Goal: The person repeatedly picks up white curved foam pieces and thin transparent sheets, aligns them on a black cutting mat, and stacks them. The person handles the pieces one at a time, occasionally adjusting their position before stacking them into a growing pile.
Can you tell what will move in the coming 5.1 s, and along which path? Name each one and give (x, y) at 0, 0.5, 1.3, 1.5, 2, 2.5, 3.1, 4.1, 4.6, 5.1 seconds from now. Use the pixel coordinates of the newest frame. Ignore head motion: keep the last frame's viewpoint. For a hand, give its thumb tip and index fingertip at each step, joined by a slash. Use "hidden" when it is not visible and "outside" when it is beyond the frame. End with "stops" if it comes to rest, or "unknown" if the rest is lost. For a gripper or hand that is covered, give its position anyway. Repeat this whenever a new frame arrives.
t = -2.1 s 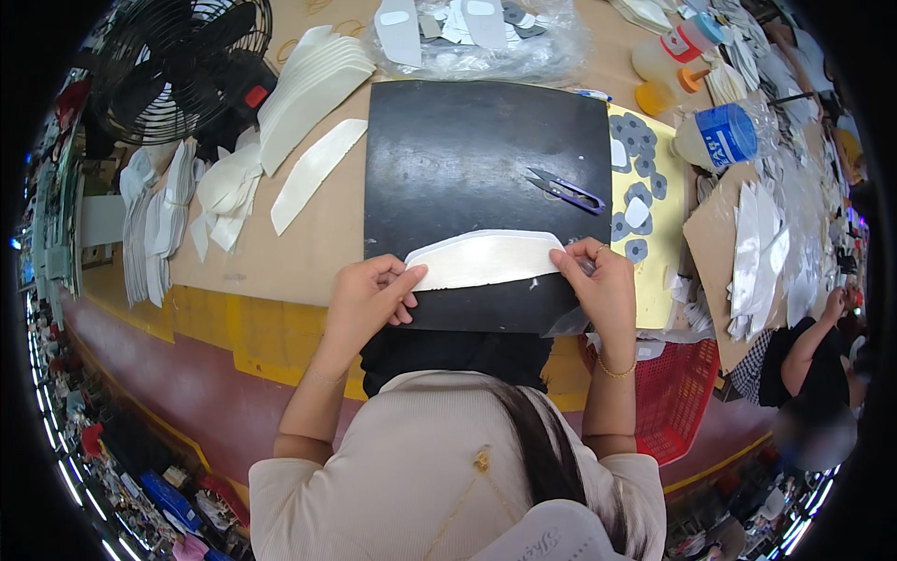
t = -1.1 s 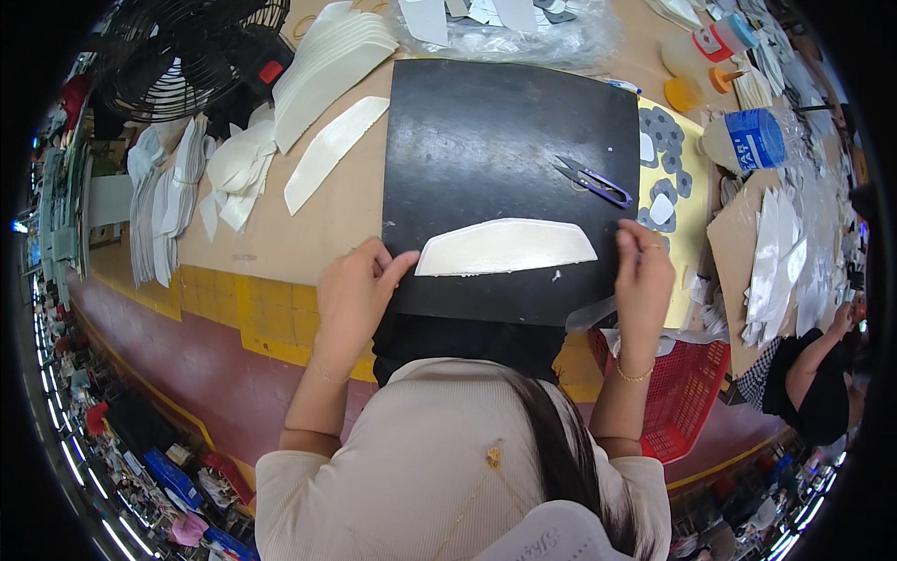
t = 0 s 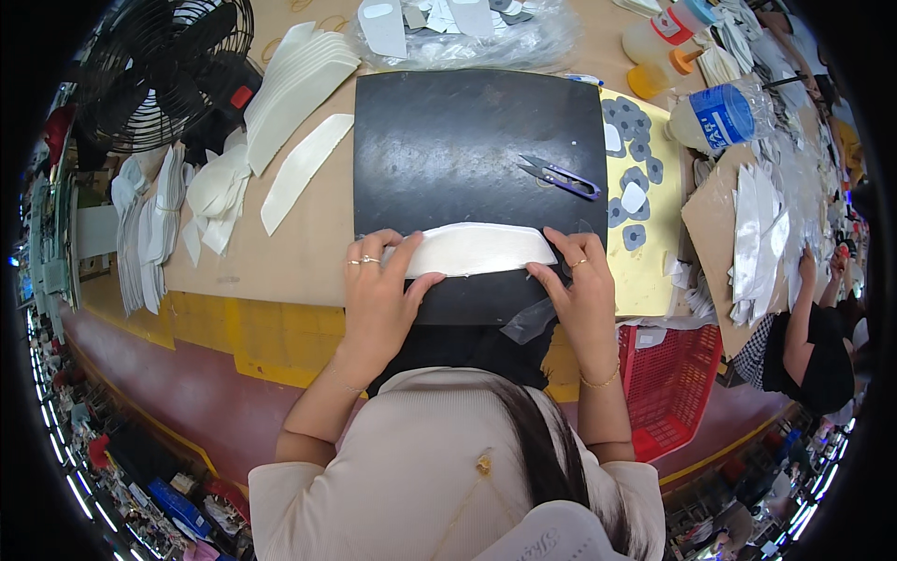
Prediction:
white curved piece with foam layer: (471, 250) (460, 255) (761, 269) (761, 242) (763, 248) (763, 248) (763, 248) hidden hidden hidden
curled cream foam strip: (471, 252) (473, 307) (376, 154) (300, 86) (305, 101) stops
cream curved foam strip: (303, 168) (303, 168) (303, 168) (303, 168) (306, 157) (434, 223) (475, 240) (441, 371) (481, 284) (498, 267)
white curved panel with patch: (383, 24) (383, 24) (383, 24) (383, 24) (383, 24) (383, 24) (383, 24) (515, 208) (500, 253) (498, 261)
thin transparent sheet: (530, 321) (531, 334) (638, 312) (662, 306) (508, 301) (499, 282) (526, 291) (508, 350) (549, 352) (568, 330)
left hand: (434, 278)/(417, 239) (404, 308)/(416, 300) (337, 169)/(347, 171) (277, 116)/(275, 122) (302, 195)/(276, 187) (342, 250)/(349, 235) (387, 105)/(383, 87) (483, 185)/(485, 143) (403, 269)/(417, 284) (432, 268)/(414, 295)
right hand: (543, 259)/(552, 231) (535, 263)/(546, 248) (776, 296)/(791, 308) (720, 241)/(728, 232) (540, 240)/(531, 202) (472, 271)/(513, 195) (542, 265)/(544, 253) (526, 362)/(514, 343) (560, 304)/(557, 307) (572, 274)/(579, 282)

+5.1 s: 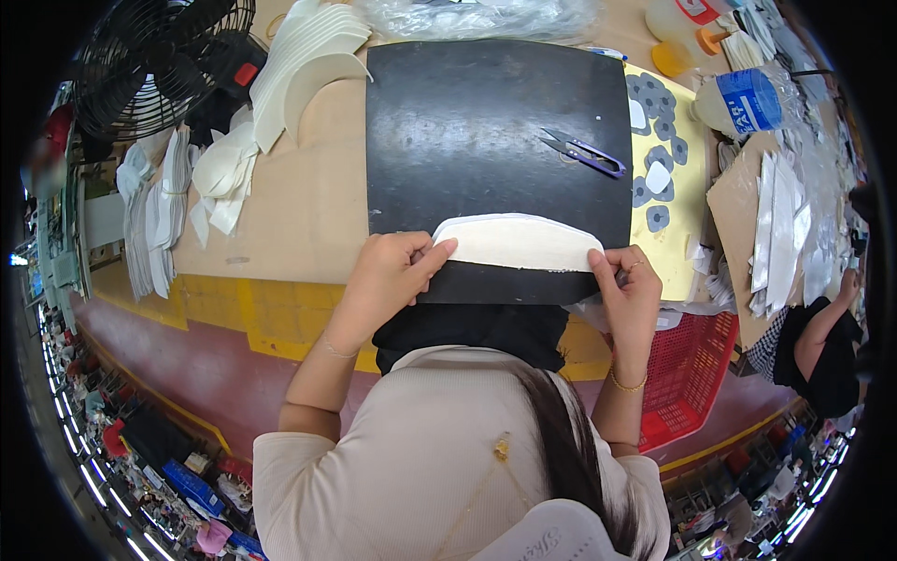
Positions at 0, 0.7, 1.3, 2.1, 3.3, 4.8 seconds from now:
cream curved foam strip: (519, 244) (516, 244) (529, 243) (527, 247) (537, 323) (552, 309)
white curved panel with patch: (519, 238) (516, 240) (530, 240) (528, 245) (538, 323) (550, 310)
thin transparent sheet: (589, 311) (582, 313) (575, 314) (566, 316) (546, 359) (552, 322)
left hand: (450, 244)/(431, 271) (453, 243)/(420, 265) (501, 290)/(507, 226) (538, 264)/(544, 217) (524, 336)/(546, 313) (524, 320)/(541, 313)
right hand: (594, 254)/(601, 262) (588, 257)/(604, 261) (580, 302)/(556, 245) (583, 274)/(602, 247) (546, 327)/(567, 292) (547, 326)/(554, 326)

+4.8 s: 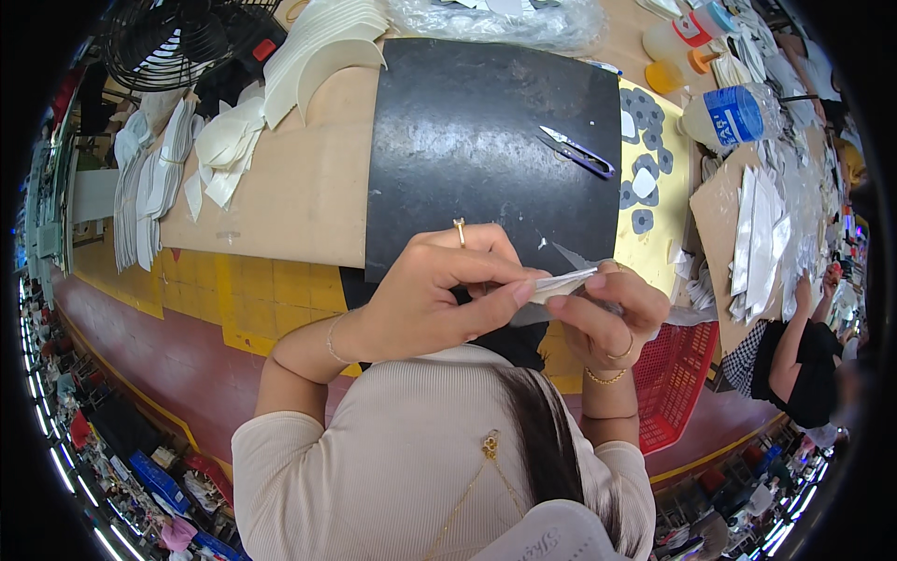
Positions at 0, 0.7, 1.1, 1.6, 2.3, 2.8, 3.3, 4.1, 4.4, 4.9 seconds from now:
cream curved foam strip: (547, 286) (568, 210) (499, 109) stops
cream curved foam strip: hidden (355, 184) (232, 220) (488, 239) (486, 254) (516, 243) (515, 197) (487, 195) stops
white curved panel with patch: (547, 282) (338, 186) (219, 220) (490, 240) (492, 253) (418, 120) (329, 193) (797, 254) (777, 250) (776, 253)
thin transparent sheet: (547, 297) (597, 299) (538, 177) (532, 263) (560, 282) (580, 297) (571, 273) (722, 338) (678, 316) (559, 262)
left hand: (520, 293)/(536, 288) (229, 150)/(250, 124) (163, 217)/(180, 188) (497, 176)/(504, 185) (515, 190)/(516, 199) (342, 91)/(358, 89) (307, 131)/(321, 135) (514, 12)/outside (518, 16)/(504, 1) outside
right hand: (540, 304)/(550, 297) (692, 203)/(699, 208) (584, 90)/(598, 89) (531, 190)/(517, 165) (538, 210)/(530, 199) (566, 321)/(572, 314) (588, 192)/(618, 160) (782, 319)/(778, 316) (760, 294)/(765, 299) (571, 178)/(578, 175)

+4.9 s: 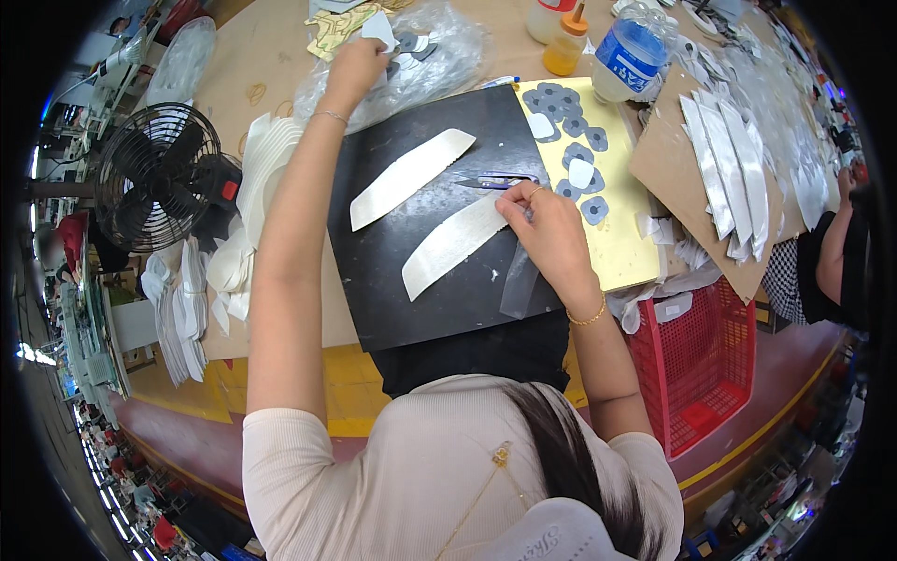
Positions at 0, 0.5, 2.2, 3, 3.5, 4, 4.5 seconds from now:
cream curved foam strip: (454, 243) (467, 312) (476, 283) (468, 276) (480, 268) (466, 269) (465, 266)
white curved panel with patch: (377, 38) (380, 71) (450, 279) (436, 277) (440, 275) (427, 281) (429, 278)
thin transparent sheet: (520, 285) (544, 361) hidden (455, 333) (449, 322) stops
left hand: (385, 56)/(381, 49) (358, 108)/(378, 84) (403, 293)/(396, 316) (398, 315)/(382, 313) (414, 312)/(408, 309) (400, 296)/(392, 278) (416, 276)/(417, 264)
right hand: (500, 205)/(510, 197) (513, 321)/(513, 311) unknown

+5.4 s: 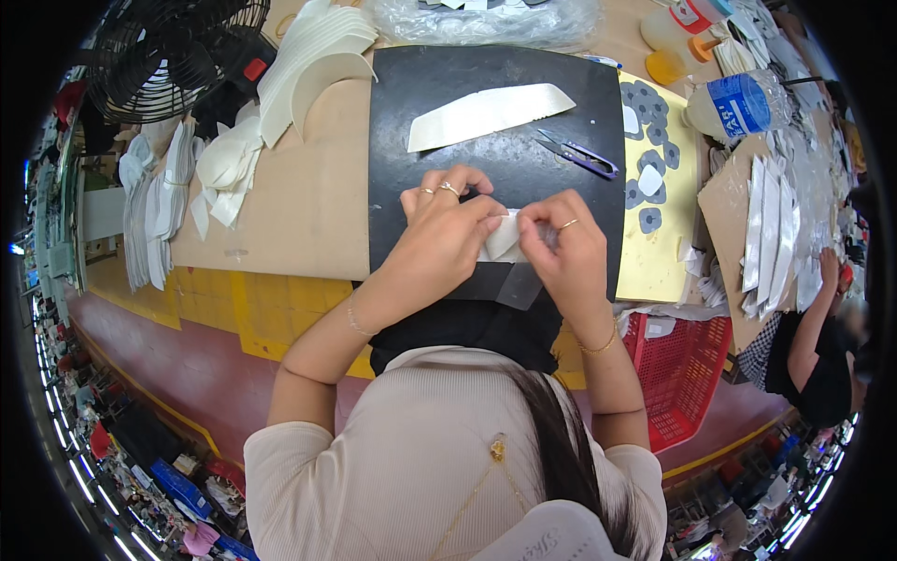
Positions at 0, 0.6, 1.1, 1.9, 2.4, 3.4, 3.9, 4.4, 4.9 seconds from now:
cream curved foam strip: (489, 112) (489, 112) (489, 112) (489, 112) (489, 112) (489, 112) (489, 112) (451, 92) (326, 85)
cream curved foam strip: (505, 236) (522, 236) (510, 235) (516, 229) (519, 224) (513, 220) (514, 228) stops
white curved panel with patch: (505, 234) (522, 233) (510, 234) (516, 226) (519, 222) (513, 219) (514, 226) stops
thin transparent sheet: (521, 280) (604, 327) (628, 319) (598, 330) (577, 338) hidden hidden hidden hidden
left hand: (489, 222)/(494, 218) (471, 287)/(510, 256) (511, 276)/(520, 220) (455, 289)/(438, 226) (518, 289)/(540, 242) (498, 273)/(519, 227) (431, 201)/(412, 152) (394, 110)/(391, 87) (292, 117)/(263, 102)
right hand: (522, 223)/(531, 220) (674, 270)/(672, 264) (522, 276)/(545, 215) (568, 291)/(593, 229) (612, 288)/(600, 274) (685, 285)/(695, 286) (685, 285)/(692, 286) (703, 283)/(712, 285) (719, 335)/(723, 335)

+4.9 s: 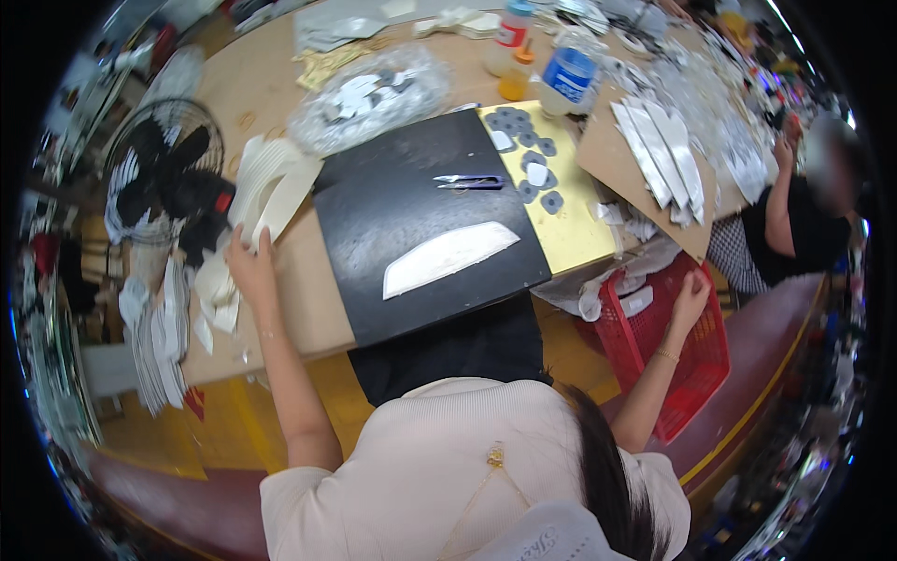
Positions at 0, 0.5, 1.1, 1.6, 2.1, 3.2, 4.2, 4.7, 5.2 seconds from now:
white curved panel with patch: (448, 255) (457, 255) (439, 258) (558, 202) (651, 161) (438, 267) (434, 241) (430, 239) (416, 244)
pile of white curved pieces: (659, 157) (661, 163) (664, 164) (661, 164) (666, 160) (420, 249) (419, 227) stops
purple thread snips: (471, 182) (471, 182) (471, 182) (471, 182) (471, 182) hidden (475, 115) (457, 112) (457, 112)
rubber band: hidden hidden hidden hidden hidden hidden (483, 164) (481, 114) hidden
left hand: (264, 233)/(238, 225) (444, 293)/(426, 237) (432, 290)/(409, 252) (631, 176)/(643, 186) (661, 210)/(649, 158) (457, 320)/(448, 267) (433, 274)/(394, 218) (383, 262)/(365, 252) (389, 269)/(389, 249)
right hand: (689, 272)/(695, 270) (680, 162)/(699, 169) (673, 166)/(700, 161) (696, 153)/(684, 161) (687, 147)/(671, 154) (444, 238)/(420, 227) (488, 127)/(498, 118) (494, 112)/(505, 107) (409, 259)/(408, 256)

